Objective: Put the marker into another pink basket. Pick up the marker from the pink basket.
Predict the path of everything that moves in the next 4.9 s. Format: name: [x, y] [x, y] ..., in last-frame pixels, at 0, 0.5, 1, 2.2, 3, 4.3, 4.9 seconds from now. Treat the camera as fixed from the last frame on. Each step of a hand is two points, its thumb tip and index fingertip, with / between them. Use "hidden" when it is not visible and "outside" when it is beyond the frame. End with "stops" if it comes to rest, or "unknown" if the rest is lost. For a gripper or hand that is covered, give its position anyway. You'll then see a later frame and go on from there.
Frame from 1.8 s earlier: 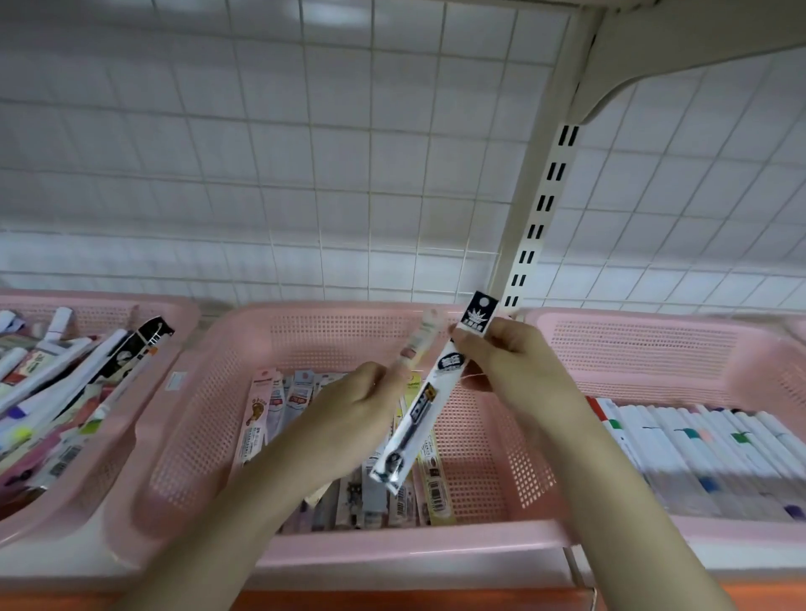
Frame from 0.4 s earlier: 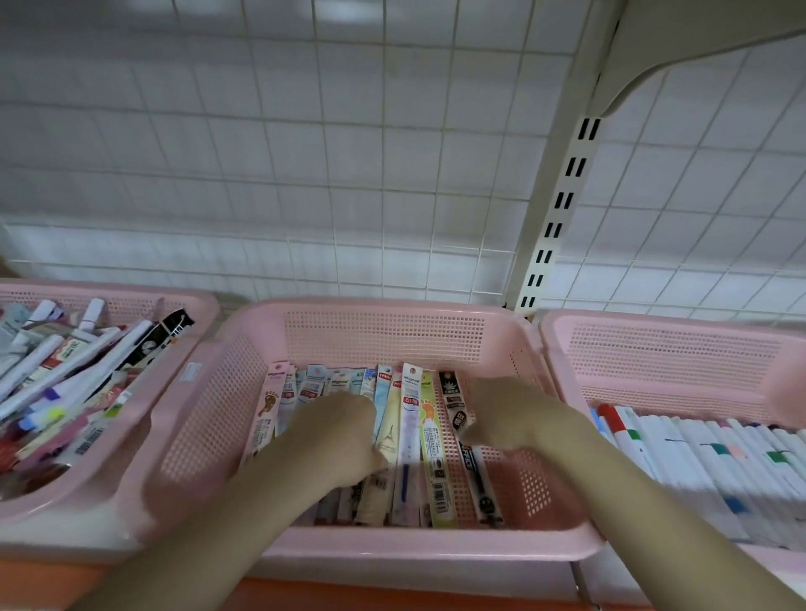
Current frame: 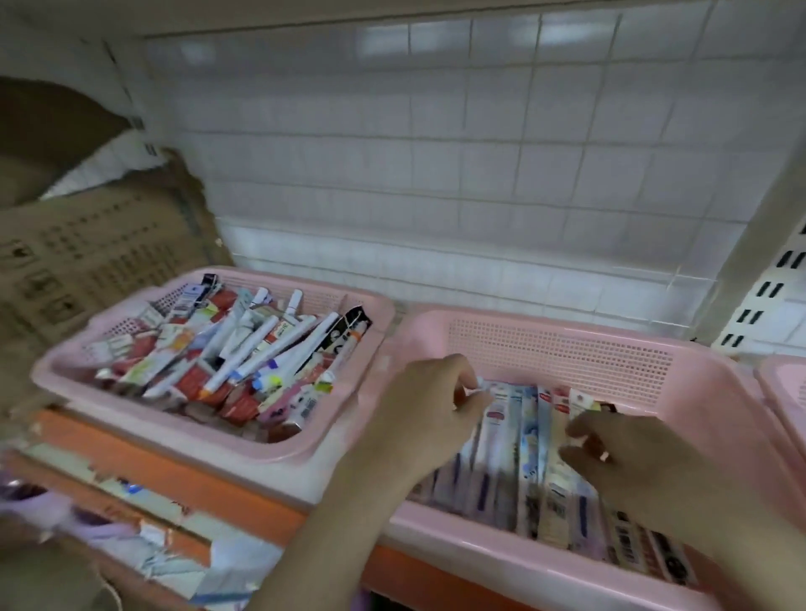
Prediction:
blue and white refill packets: hidden hidden hidden [210, 303] [221, 314] [207, 312] [176, 283]
pink cartoon refill packet: hidden hidden [258, 323] [286, 316] [286, 315] [279, 294] [241, 304]
bunch of white markers with colored ends: [277, 353] [277, 353] [277, 353] [268, 374] [278, 387] [279, 366] [273, 375]
left hand: [493, 386]/[478, 384] [205, 326]/[199, 328] [194, 405]/[219, 329] [213, 344]/[204, 345] [204, 369]/[213, 322] [194, 337]/[201, 289] [181, 283]/[186, 271]
right hand: [552, 439]/[551, 431] [268, 333]/[276, 342] [185, 412]/[213, 407] [228, 344]/[295, 319] [238, 353]/[296, 318] [265, 318]/[275, 322] [229, 325]/[245, 339]

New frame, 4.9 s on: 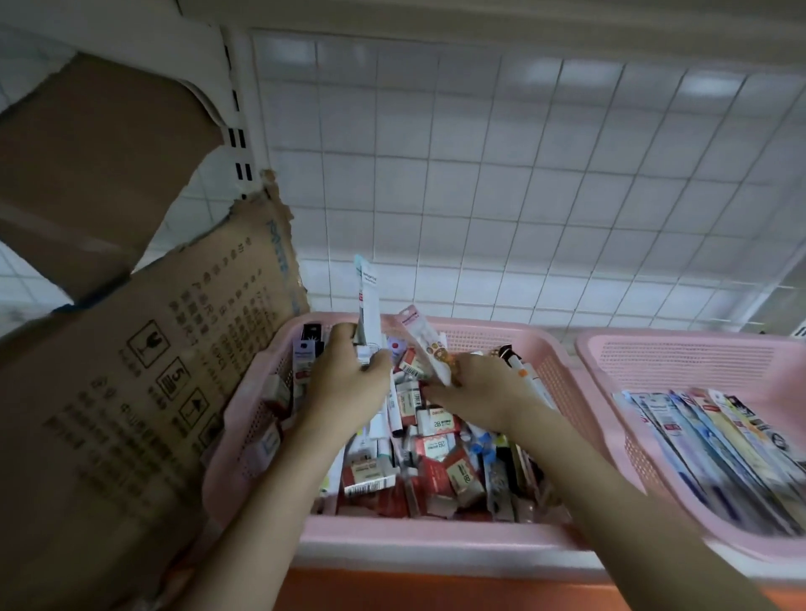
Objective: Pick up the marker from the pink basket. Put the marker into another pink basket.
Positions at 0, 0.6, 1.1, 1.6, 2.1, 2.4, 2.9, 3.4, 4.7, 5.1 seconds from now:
blue and white refill packets: [371, 343] [704, 414] outside outside outside outside outside outside outside outside
pink cartoon refill packet: [437, 357] outside outside outside outside outside outside outside outside outside
bunch of white markers with colored ends: [485, 431] outside outside outside outside outside outside outside outside outside
left hand: [382, 343]/[379, 326] [718, 419]/[743, 415] outside outside outside outside outside outside outside outside
right hand: [424, 383]/[451, 396] outside outside outside outside outside outside outside outside outside

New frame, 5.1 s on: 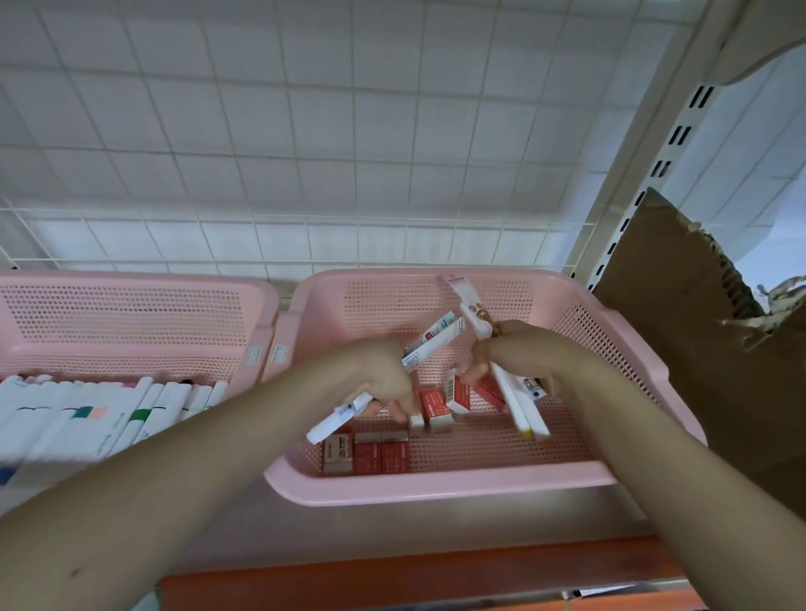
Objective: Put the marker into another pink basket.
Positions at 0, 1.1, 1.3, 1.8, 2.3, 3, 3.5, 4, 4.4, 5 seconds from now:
blue and white refill packets: [401, 365] [432, 369] [410, 351] [364, 301] [347, 296] [348, 299] [355, 313] [383, 354] [409, 388] [22, 203]
pink cartoon refill packet: [482, 322] [507, 353] [514, 337] [474, 339] [428, 361] [433, 392] [435, 391] [459, 399] [454, 383] [216, 220]
white marker: [343, 413] hidden hidden [327, 388] [316, 384] [312, 385] [318, 398] [330, 429] [340, 441] outside
bunch of white markers with colored ends: [516, 397] [566, 402] [573, 391] [512, 366] [469, 384] [482, 411] [491, 418] [533, 438] [528, 428] [240, 325]
red and cream erasers: [447, 401] [460, 401] [454, 403] [454, 403] [449, 409] [460, 442] [462, 459] [451, 454] stops
left hand: [416, 412]/[403, 409] [448, 422]/[425, 398] [448, 395]/[407, 382] [395, 301]/[375, 328] [372, 299]/[363, 318] [374, 302]/[362, 320] [382, 312]/[365, 332] [410, 366]/[402, 377] [423, 415]/[425, 415] [59, 178]/[38, 205]
right hand: [475, 368]/[468, 353] [500, 395]/[507, 396] [509, 370]/[513, 375] [480, 368]/[469, 354] [431, 382]/[427, 380] [437, 424]/[441, 417] [440, 427]/[448, 427] [486, 425]/[479, 427] [481, 405]/[472, 408] [207, 253]/[208, 245]

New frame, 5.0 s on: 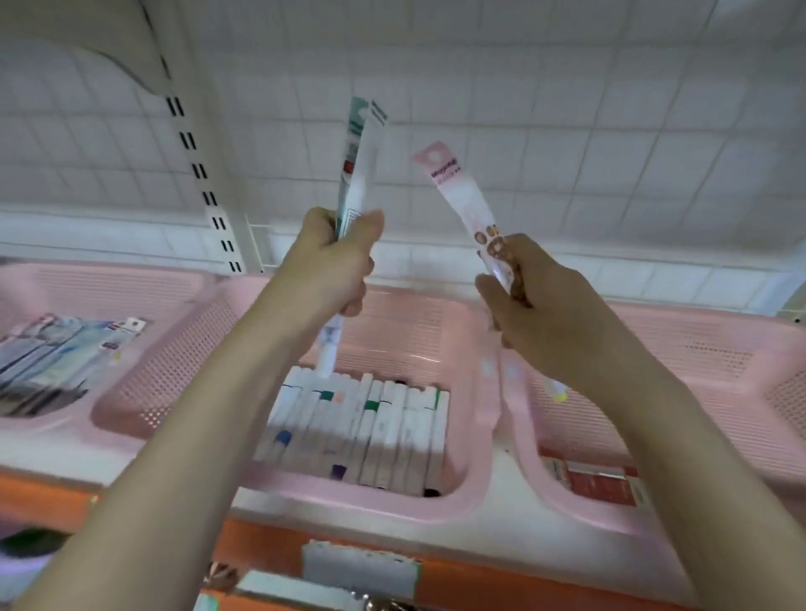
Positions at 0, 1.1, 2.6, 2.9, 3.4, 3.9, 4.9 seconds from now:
blue and white refill packets: [349, 227] [272, 298] [289, 308] [290, 321] [299, 326] [273, 288] [7, 299]
pink cartoon refill packet: [491, 246] [384, 357] [396, 345] [399, 336] [391, 370] [374, 338] [77, 319]
white marker: [331, 338] [203, 381] [255, 415] [255, 415] [255, 415] [255, 415] hidden
bunch of white markers with colored ends: [529, 340] [413, 432] [429, 438] [425, 435] [420, 450] [419, 440] [419, 440]
left hand: [376, 208]/[358, 229] [261, 304]/[259, 304] [273, 303]/[280, 313] [276, 312]/[279, 333] [286, 316]/[293, 336] [257, 275]/[268, 295] outside
right hand: [480, 274]/[478, 267] [394, 375]/[388, 389] [389, 361]/[408, 372] [405, 357]/[408, 370] [402, 386]/[403, 404] [381, 353]/[393, 354] [83, 321]/[93, 324]

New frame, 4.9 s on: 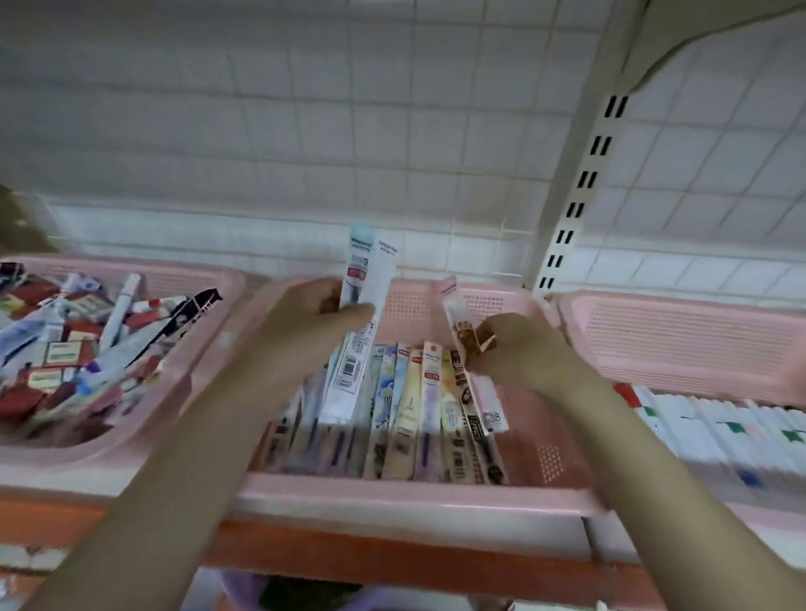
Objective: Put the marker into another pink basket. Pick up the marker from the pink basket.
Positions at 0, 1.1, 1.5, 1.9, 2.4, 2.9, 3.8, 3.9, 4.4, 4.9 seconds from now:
blue and white refill packets: [358, 328] [409, 365] [445, 376] [423, 387] stops
pink cartoon refill packet: [471, 353] [490, 391] [497, 413] [513, 427] hidden hidden hidden hidden hidden hidden
bunch of white marker and purple-topped refill packets: hidden hidden hidden hidden hidden [35, 304] [50, 310] [40, 305] [19, 297] [4, 272]
bunch of orange-banded marker and black refill packet: hidden hidden hidden hidden hidden [143, 330] [149, 335] [144, 334] [131, 325] [97, 333]
left hand: [371, 309]/[379, 302] [429, 336]/[431, 347] [454, 371]/[431, 375] [440, 347]/[416, 362] [100, 299]/[85, 327] [52, 315]/[22, 278] [55, 323]/[54, 287] [45, 313]/[42, 288] [38, 299]/[19, 290] [27, 272]/[15, 254]
right hand: [471, 354]/[470, 356] [487, 338]/[492, 359] [513, 386]/[504, 391] [478, 371]/[480, 363] [201, 319]/[210, 328] [107, 328]/[170, 315] [102, 343]/[172, 308] [104, 338]/[162, 310] [27, 347]/[136, 314] [95, 296]/[110, 317]

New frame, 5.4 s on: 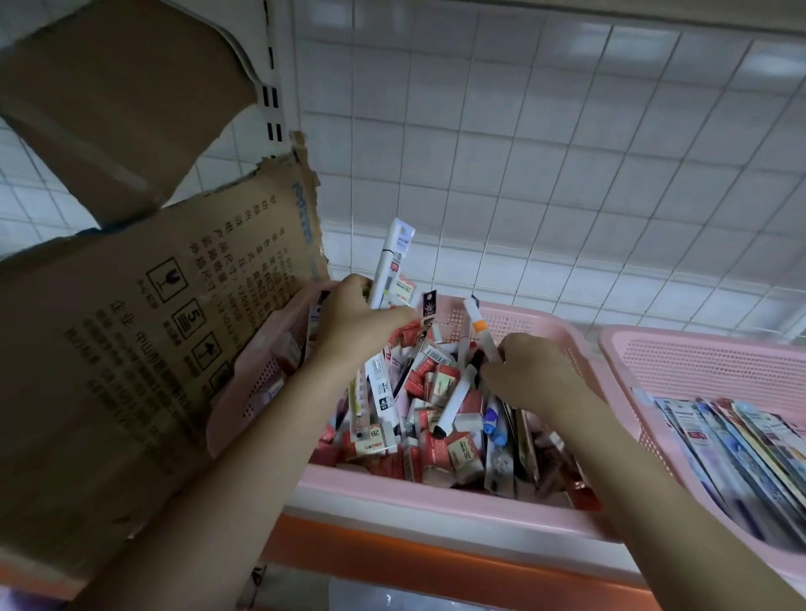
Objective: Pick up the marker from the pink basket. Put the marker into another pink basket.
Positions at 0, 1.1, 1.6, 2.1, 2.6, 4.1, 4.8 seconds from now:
bunch of white marker and purple-topped refill packets: [378, 321] [354, 316] [376, 313] outside outside outside outside
bunch of orange-banded marker and black refill packet: [489, 353] [447, 373] [492, 340] outside outside outside outside
red eraser: hidden hidden [473, 336] outside outside outside outside
left hand: [414, 307]/[389, 294] [371, 267]/[359, 295] [400, 260]/[386, 291] outside outside outside outside
right hand: [489, 359]/[500, 378] [438, 371]/[465, 335] [467, 325]/[483, 333] outside outside outside outside

